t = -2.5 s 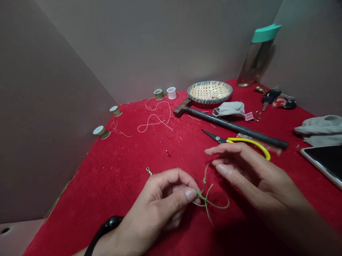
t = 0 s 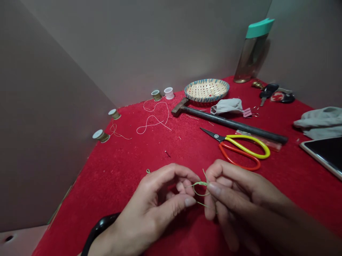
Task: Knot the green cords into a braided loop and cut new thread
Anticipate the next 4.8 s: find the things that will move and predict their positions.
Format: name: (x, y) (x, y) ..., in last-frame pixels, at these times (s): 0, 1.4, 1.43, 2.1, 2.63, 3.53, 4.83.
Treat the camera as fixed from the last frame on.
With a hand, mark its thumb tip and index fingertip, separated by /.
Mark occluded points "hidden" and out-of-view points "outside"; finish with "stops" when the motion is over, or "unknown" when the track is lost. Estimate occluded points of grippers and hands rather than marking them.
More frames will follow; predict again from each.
green braided cord: (199, 186) (159, 180) (158, 179) (214, 174) (215, 180) (196, 189) (210, 186)
left hand: (199, 193)/(201, 186) (141, 173)/(151, 180) (142, 174)/(151, 181) (211, 190)/(222, 204) (200, 170)/(207, 178) (190, 184)/(193, 200) (204, 175)/(209, 184)

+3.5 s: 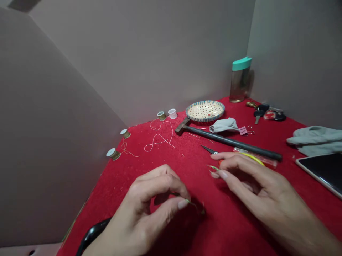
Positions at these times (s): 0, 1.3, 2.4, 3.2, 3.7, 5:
green braided cord: (193, 202) (206, 200) (202, 209) (156, 255) outside (163, 213)
left hand: (187, 196)/(189, 209) (200, 190)/(204, 198) (204, 202)/(202, 208) (158, 233)/outside outside (131, 208)/(133, 222)
right hand: (218, 170)/(218, 176) (208, 192)/(206, 199) (206, 202)/(210, 208) (168, 214)/(174, 214) (172, 214)/(188, 236) (176, 211)/(175, 219)

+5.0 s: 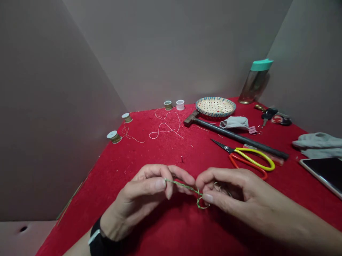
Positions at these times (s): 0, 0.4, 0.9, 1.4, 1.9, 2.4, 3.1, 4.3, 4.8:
green braided cord: (194, 192) (196, 182) (200, 183) (201, 189) (201, 187) (201, 188) (201, 189) (190, 178) (191, 184)
left hand: (167, 184)/(172, 197) (177, 180)/(186, 157) (199, 196)/(193, 154) (203, 208)/(194, 156) (200, 208)/(191, 152) (199, 201)/(193, 154) (205, 200)/(196, 156) (187, 182)/(185, 151) (186, 189)/(190, 153)
right hand: (200, 192)/(199, 200) (204, 193)/(198, 192) (208, 189)/(203, 192) (213, 190)/(206, 189) (211, 192)/(206, 197) (210, 191)/(209, 203) (205, 190)/(212, 200) (207, 191)/(206, 204) (201, 194)/(197, 201)

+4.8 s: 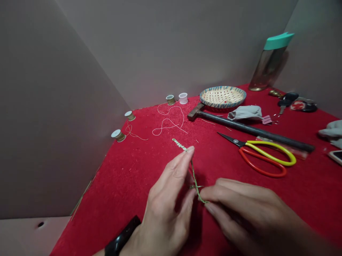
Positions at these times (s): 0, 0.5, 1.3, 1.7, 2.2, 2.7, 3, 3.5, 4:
green braided cord: (195, 183) (192, 187) (212, 197) (200, 189) (196, 183) (178, 167) (183, 171) (190, 177) (192, 192)
left hand: (190, 188)/(192, 150) (191, 187)/(202, 166) (204, 188)/(208, 186) (202, 179)/(201, 189) (206, 185)/(201, 196) (180, 168)/(176, 173) (185, 172)/(183, 180) (187, 173)/(192, 184) (185, 169)/(191, 181)
right hand: (208, 194)/(203, 201) (214, 204)/(203, 217) (210, 175)/(210, 187) (208, 176)/(203, 169) (209, 181)/(199, 175) (220, 153)/(224, 162) (233, 148)/(230, 146) (209, 164)/(208, 165) (200, 187)/(204, 189)

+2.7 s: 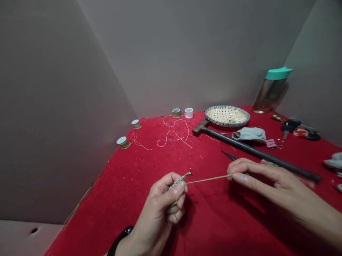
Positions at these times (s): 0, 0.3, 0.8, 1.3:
green braided cord: (185, 183) (189, 187) (196, 195) (197, 212)
left hand: (188, 184)/(183, 190) (192, 189)/(190, 197) (193, 190)/(197, 203) (191, 186)/(196, 200)
right hand: (227, 174)/(231, 184) (241, 170)/(237, 167) (216, 184)/(214, 184) (206, 207)/(210, 210)

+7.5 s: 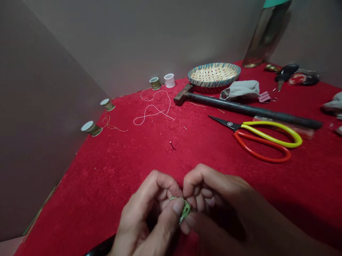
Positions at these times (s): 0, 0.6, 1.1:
green braided cord: (184, 209) (176, 201) (177, 187)
right hand: (197, 207)/(192, 213) (185, 193)/(190, 202) (189, 188)/(186, 180)

